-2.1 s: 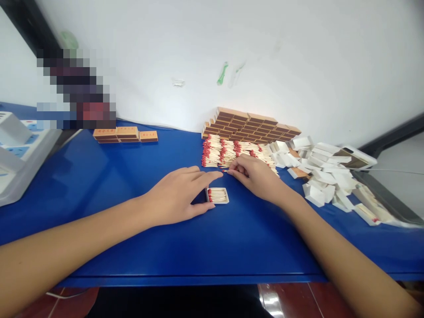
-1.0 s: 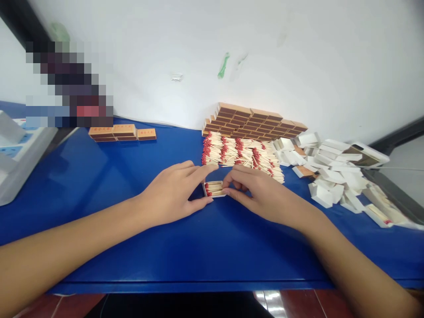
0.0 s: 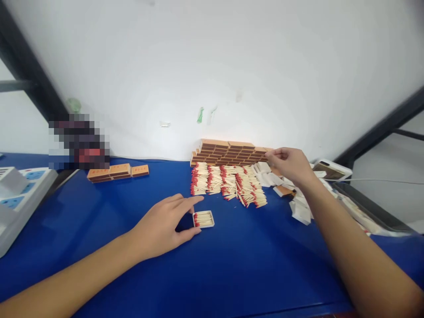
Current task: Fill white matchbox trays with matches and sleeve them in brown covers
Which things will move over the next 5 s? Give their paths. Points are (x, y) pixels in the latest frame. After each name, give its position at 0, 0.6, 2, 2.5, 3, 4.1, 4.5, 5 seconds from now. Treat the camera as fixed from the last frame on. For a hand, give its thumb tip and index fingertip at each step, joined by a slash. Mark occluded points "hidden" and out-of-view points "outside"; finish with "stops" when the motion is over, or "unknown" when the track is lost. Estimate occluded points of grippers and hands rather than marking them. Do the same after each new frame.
white matchbox tray: (203, 219) (203, 219) (209, 198) (210, 195) (210, 193) hidden hidden hidden
brown matchbox cover: (264, 150) (281, 138) (187, 196) (192, 196) (194, 196) (150, 164) (142, 167) (142, 167)
left hand: (198, 226)/(204, 198) (197, 221)/(201, 200) (181, 204)/(184, 191) (185, 206)/(187, 191) (186, 205)/(188, 189) (151, 171)/(146, 163) (143, 173)/(136, 163) (147, 169)/(143, 159)
right hand: (266, 155)/(267, 158) (277, 137)/(278, 144) (212, 209)/(212, 195) (211, 203)/(213, 189) (209, 202)/(212, 189) (206, 206)/(200, 186) (210, 205)/(201, 192) (216, 193)/(213, 195)

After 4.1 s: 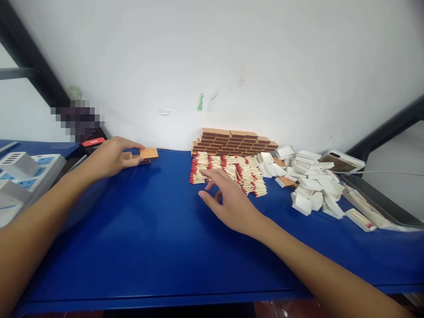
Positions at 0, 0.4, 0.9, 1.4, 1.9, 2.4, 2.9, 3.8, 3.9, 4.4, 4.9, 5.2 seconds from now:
white matchbox tray: hidden hidden (286, 153) (286, 153) (279, 160) (200, 210) stops
pinch of red-tipped matches: hidden hidden hidden hidden hidden hidden (232, 189) (202, 214) stops
left hand: (151, 161)/(146, 153) (143, 162)/(137, 152) (146, 158)/(143, 149) (179, 182)/(181, 184) (179, 185)/(181, 186) (192, 216)/(195, 194) (194, 219)/(195, 207) stops
right hand: (202, 194)/(197, 175) (206, 194)/(198, 181) (214, 183)/(210, 185) (274, 163)/(284, 170) (274, 163)/(277, 168) (201, 214)/(201, 217) (235, 188)/(235, 191) (205, 209)/(206, 212) (212, 203)/(213, 206) (232, 187)/(232, 190) (229, 190)/(231, 193) (230, 190)/(233, 194)

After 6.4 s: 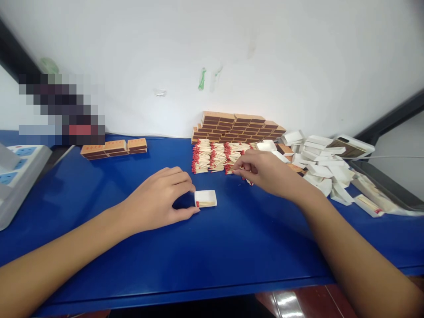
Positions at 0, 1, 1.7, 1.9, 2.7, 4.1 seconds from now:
pinch of red-tipped matches: hidden (231, 173) (206, 192) (204, 197) hidden hidden
pinch of red-tipped matches: hidden hidden hidden hidden (232, 170) (205, 196)
right hand: (238, 170)/(237, 174) (232, 173)/(232, 177) (208, 191)/(208, 193) (204, 195)/(205, 197) (240, 168)/(238, 171) (207, 196)/(207, 197)

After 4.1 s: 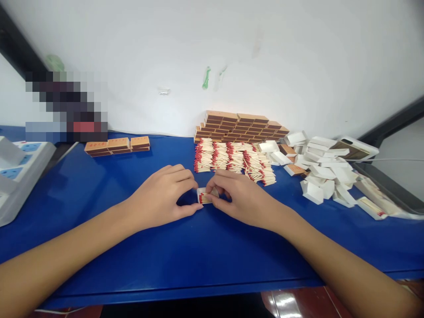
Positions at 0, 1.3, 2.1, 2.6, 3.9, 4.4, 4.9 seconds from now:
pinch of red-tipped matches: hidden (234, 174) (234, 176) (234, 177) (230, 180) (230, 181) (217, 181)
right hand: (209, 195)/(209, 195) (236, 176)/(241, 179) (235, 176)/(240, 179) (235, 176)/(239, 180) (232, 179)/(237, 183) (230, 179)/(237, 184) (220, 181)/(224, 185)

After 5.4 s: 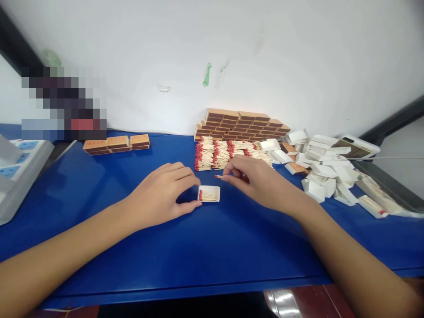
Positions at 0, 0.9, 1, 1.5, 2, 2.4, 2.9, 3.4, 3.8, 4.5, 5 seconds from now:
pinch of red-tipped matches: (221, 177) (209, 196) hidden hidden hidden hidden hidden hidden hidden hidden hidden
pinch of red-tipped matches: hidden hidden hidden (234, 171) (234, 170) (231, 174) (209, 192) hidden hidden hidden hidden
pinch of red-tipped matches: hidden hidden hidden hidden hidden hidden hidden (221, 169) (218, 171) (218, 174) (207, 192)
right hand: (225, 176)/(229, 181) (223, 178)/(226, 181) (234, 168)/(237, 172) (237, 172)/(239, 176) (236, 169)/(238, 173) (233, 171)/(236, 176) (214, 189)/(215, 193) (227, 172)/(223, 171) (223, 171)/(222, 173) (220, 173)/(224, 176) (207, 192)/(211, 193)

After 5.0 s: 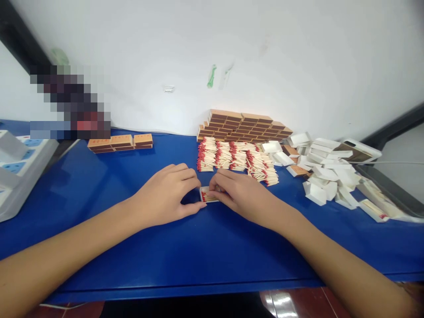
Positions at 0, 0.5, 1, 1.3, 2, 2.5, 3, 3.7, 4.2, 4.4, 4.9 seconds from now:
pinch of red-tipped matches: hidden hidden (222, 169) (223, 172) (223, 173) (215, 182) (210, 192) hidden hidden hidden hidden
pinch of red-tipped matches: hidden hidden hidden hidden hidden hidden hidden (223, 172) (224, 174) (228, 176) (233, 178)
right hand: (210, 192)/(214, 193) (229, 171)/(226, 172) (227, 171)/(222, 171) (227, 172)/(225, 174) (225, 174)/(225, 175) (219, 181)/(221, 185) (220, 183)/(220, 187) (230, 172)/(229, 171) (230, 173)/(231, 177) (237, 175)/(241, 179) (234, 176)/(239, 180)

